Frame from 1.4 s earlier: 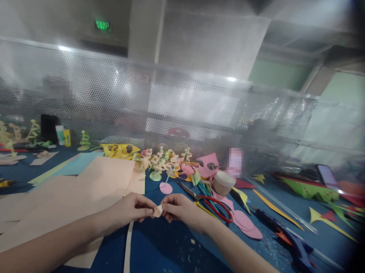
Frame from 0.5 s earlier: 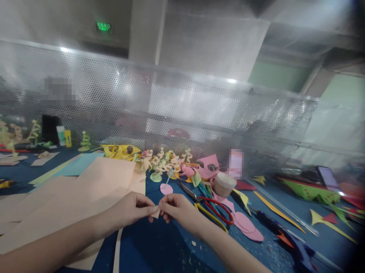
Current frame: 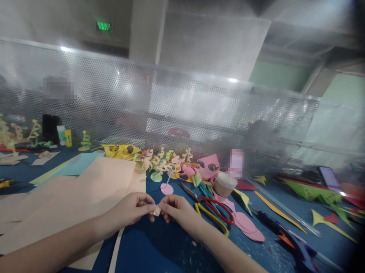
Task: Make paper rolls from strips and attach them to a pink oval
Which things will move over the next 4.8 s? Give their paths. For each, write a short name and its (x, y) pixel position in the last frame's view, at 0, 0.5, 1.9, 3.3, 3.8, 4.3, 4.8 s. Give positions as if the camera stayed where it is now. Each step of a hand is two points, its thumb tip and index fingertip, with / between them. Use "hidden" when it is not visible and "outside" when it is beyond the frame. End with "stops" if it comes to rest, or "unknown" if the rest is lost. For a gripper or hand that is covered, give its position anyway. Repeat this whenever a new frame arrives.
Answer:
pale peach paper strip: (157, 212) (157, 212) (158, 212) (156, 213) (157, 204) stops
left hand: (158, 206)/(156, 210) (160, 207)/(157, 213) (163, 210)/(160, 217) (160, 212)/(156, 218) (160, 209)/(157, 212) (158, 208)/(157, 204) (158, 208)/(157, 210)

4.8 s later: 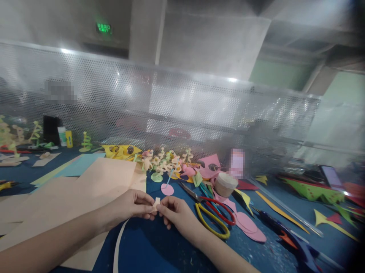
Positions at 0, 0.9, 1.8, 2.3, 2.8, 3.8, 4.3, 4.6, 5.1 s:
pale peach paper strip: (156, 204) (157, 208) (157, 209) (156, 205) (152, 213) (153, 213) (153, 215) (152, 208) (152, 210)
left hand: (158, 209)/(157, 211) (159, 213)/(159, 219) (161, 213)/(158, 218) (160, 210)/(158, 214) (158, 205)/(158, 215) (158, 205)/(157, 218) (159, 209)/(157, 214) (158, 201)/(157, 204) (158, 203)/(157, 205)
right hand: (156, 204)/(160, 211) (158, 202)/(162, 208) (157, 202)/(162, 209) (155, 206)/(161, 212) (156, 206)/(157, 206) (159, 200)/(158, 205) (156, 204)/(159, 213) (161, 210)/(159, 200) (158, 209)/(156, 210)

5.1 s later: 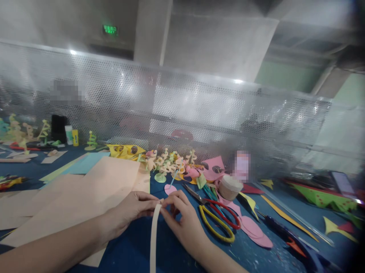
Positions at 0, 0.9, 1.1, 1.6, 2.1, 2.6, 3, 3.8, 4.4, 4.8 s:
pale peach paper strip: (157, 210) (175, 207) (175, 208) (178, 207) (178, 202) (174, 203) (179, 199) (163, 213) (161, 205) (161, 202)
left hand: (163, 203)/(162, 205) (163, 210)/(165, 213) (162, 211)/(166, 215) (162, 213)/(163, 216) (163, 212)/(161, 210) (162, 208)/(161, 210) (163, 207)/(160, 206) (164, 204)/(165, 212) (160, 198)/(160, 208) (161, 203)/(161, 207)
right hand: (163, 209)/(161, 210) (162, 203)/(163, 208) (161, 203)/(164, 209) (162, 200)/(169, 214) (164, 204)/(163, 205) (163, 206)/(162, 207) (162, 205)/(163, 208) (164, 202)/(164, 200) (161, 205)/(164, 208) (166, 204)/(164, 205)

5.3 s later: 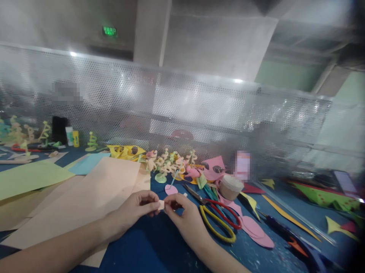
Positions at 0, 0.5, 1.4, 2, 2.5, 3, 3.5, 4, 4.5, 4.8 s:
pale peach paper strip: (161, 205) (160, 209) (157, 216) (163, 214) (164, 215) (168, 210) (162, 203) (161, 206) (162, 209) (162, 213)
left hand: (163, 204)/(160, 209) (163, 203)/(159, 210) (163, 205)/(160, 208) (163, 206)/(163, 209) (163, 213)/(161, 214) (161, 214)/(163, 219) (160, 211)/(160, 215) (161, 208)/(163, 211) (161, 206)/(161, 212) (164, 205)/(162, 211)
right hand: (168, 206)/(164, 207) (161, 207)/(159, 209) (162, 213)/(158, 215) (163, 208)/(164, 205) (160, 208)/(163, 209) (164, 200)/(168, 207) (164, 202)/(169, 209) (164, 205)/(162, 207) (164, 203)/(165, 200) (163, 203)/(165, 201)

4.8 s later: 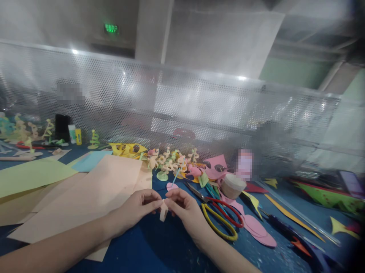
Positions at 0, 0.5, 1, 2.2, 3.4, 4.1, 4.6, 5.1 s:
pale peach paper strip: (164, 210) (161, 207) (163, 205) (164, 207) (169, 197) (164, 191) (166, 191) (163, 197)
left hand: (166, 202)/(164, 208) (163, 198)/(160, 205) (162, 199)/(161, 206) (163, 201)/(161, 207) (163, 206)/(161, 208) (165, 209)/(164, 209) (163, 209)/(164, 217) (164, 204)/(165, 208)
right hand: (166, 200)/(167, 198) (168, 209)/(162, 203) (164, 206)/(163, 201) (163, 201)/(165, 207) (165, 205)/(165, 206) (163, 203)/(166, 207) (165, 201)/(170, 200) (165, 202)/(165, 204)

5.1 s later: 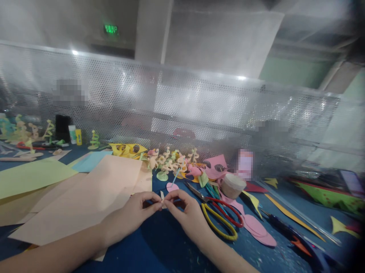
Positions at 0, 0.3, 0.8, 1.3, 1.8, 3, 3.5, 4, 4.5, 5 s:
pale peach paper strip: (163, 197) (164, 206) (160, 204) (162, 203) (163, 204) (164, 198) (163, 197) (162, 193) (165, 195) (165, 195)
left hand: (163, 204)/(165, 208) (165, 202)/(165, 207) (161, 197)/(159, 207) (162, 198)/(160, 208) (163, 201)/(161, 209) (162, 199)/(162, 208) (163, 201)/(162, 211) (165, 205)/(163, 210) (166, 209)/(167, 220) (165, 210)/(164, 224)
right hand: (165, 202)/(165, 204) (166, 199)/(169, 196) (167, 208)/(162, 203) (165, 202)/(166, 197) (164, 202)/(168, 208) (164, 203)/(165, 208) (165, 203)/(165, 206) (164, 201)/(165, 200) (164, 200)/(167, 206) (163, 201)/(167, 205)

